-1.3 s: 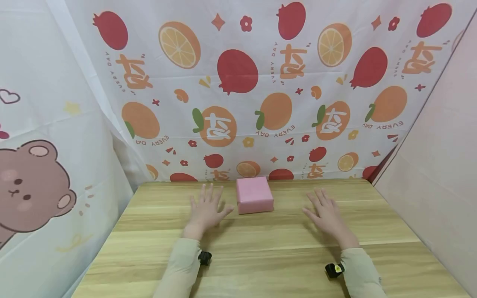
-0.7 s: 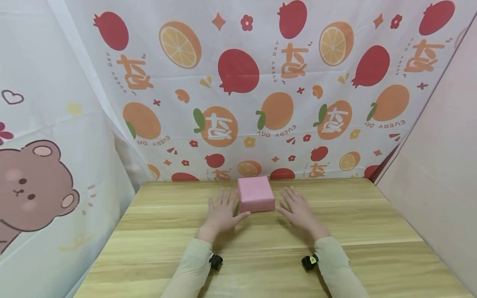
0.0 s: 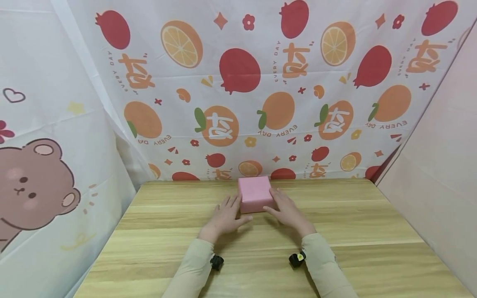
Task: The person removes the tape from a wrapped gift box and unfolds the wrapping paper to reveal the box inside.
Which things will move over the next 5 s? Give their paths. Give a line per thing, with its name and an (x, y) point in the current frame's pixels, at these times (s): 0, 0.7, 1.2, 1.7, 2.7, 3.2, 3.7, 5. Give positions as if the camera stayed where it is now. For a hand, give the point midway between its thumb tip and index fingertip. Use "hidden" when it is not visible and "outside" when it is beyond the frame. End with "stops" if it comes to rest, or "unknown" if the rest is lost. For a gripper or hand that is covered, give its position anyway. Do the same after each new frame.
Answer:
pink wrapping paper: (256, 194) (258, 198) (260, 206) (263, 216) (267, 224) (267, 224) (267, 224) (263, 217)
left hand: (233, 206) (235, 210) (236, 220) (236, 232) (232, 229) (228, 203) (228, 204) (234, 204)
right hand: (254, 198) (256, 203) (261, 213) (266, 225) (271, 227) (271, 205) (277, 206) (266, 208)

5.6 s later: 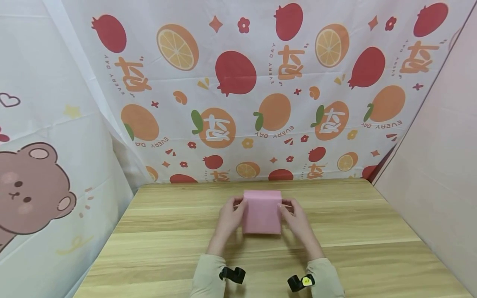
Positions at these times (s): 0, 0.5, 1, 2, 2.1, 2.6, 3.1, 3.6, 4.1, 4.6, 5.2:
pink wrapping paper: (262, 212) (262, 207) (265, 203) (267, 213) (267, 216) (267, 220) stops
piece of clear tape: hidden hidden hidden (277, 199) (278, 202) (279, 209) (280, 210) (279, 210) (280, 210) (281, 210) (286, 209)
piece of clear tape: hidden hidden hidden (269, 208) (270, 212) (270, 224) stops
left hand: (233, 200) (234, 202) (235, 206) (234, 207) (234, 209) (237, 216) (237, 214) stops
right hand: (267, 203) (269, 204) (271, 207) (275, 209) (275, 211) (273, 218) (274, 210) (267, 210) (267, 212) (269, 212) (277, 213)

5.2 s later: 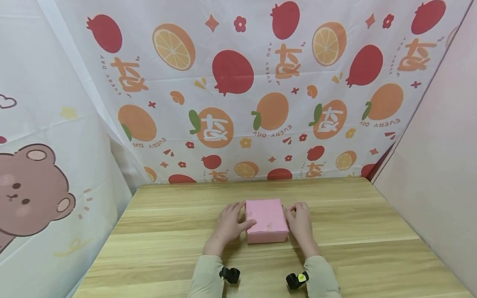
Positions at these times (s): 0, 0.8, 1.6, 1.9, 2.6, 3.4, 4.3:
piece of clear tape: (284, 209) (286, 211) (292, 214) hidden hidden hidden hidden
piece of clear tape: (269, 225) (269, 225) (269, 225) (269, 225) (270, 224) (274, 219) (276, 213)
piece of clear tape: (250, 214) (250, 214) (250, 214) (250, 214) (252, 219) (253, 223) (261, 227)
right hand: (276, 212) (278, 215) (284, 217) (290, 216) (293, 214) (283, 211) (266, 209)

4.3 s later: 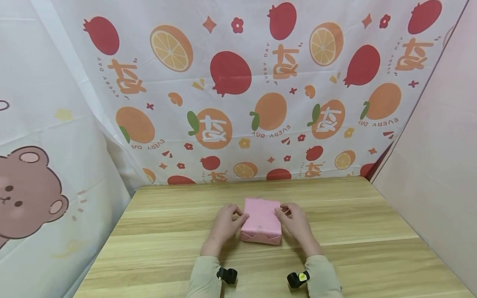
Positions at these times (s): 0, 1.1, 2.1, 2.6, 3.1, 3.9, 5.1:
piece of clear tape: (260, 228) (262, 229) (262, 229) (262, 228) (263, 227) (270, 225) (278, 211)

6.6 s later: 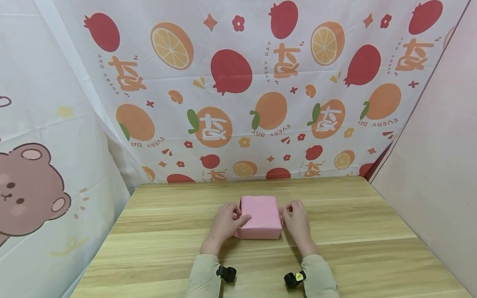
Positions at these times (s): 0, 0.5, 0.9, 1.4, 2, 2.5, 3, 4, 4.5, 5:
pink wrapping paper: (260, 217) (260, 217) (260, 217) (259, 215) (259, 213) (261, 213) (263, 216) (260, 221) (261, 242) (262, 244)
left hand: (233, 218) (233, 215) (233, 214) (233, 211) (233, 206) (236, 198) (242, 199) (247, 240) (239, 279) (244, 295)
right hand: (272, 210) (275, 209) (273, 207) (260, 206) (261, 203) (267, 199) (264, 200) (264, 234) (275, 268) (257, 289)

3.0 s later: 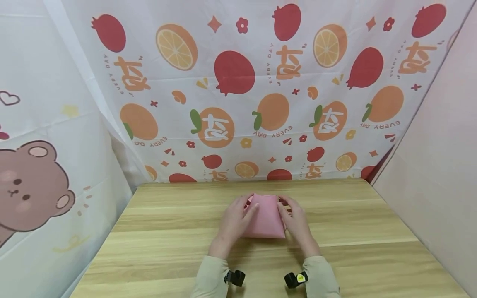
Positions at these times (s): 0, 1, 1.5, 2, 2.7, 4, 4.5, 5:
pink wrapping paper: (264, 216) (261, 222) (262, 242) stops
left hand: (244, 199) (248, 240) (240, 279) (244, 295) (236, 278) (229, 258) (230, 247) (228, 231)
right hand: (265, 200) (265, 234) (276, 268) (257, 289) (267, 273) (269, 251) (270, 243) (271, 230)

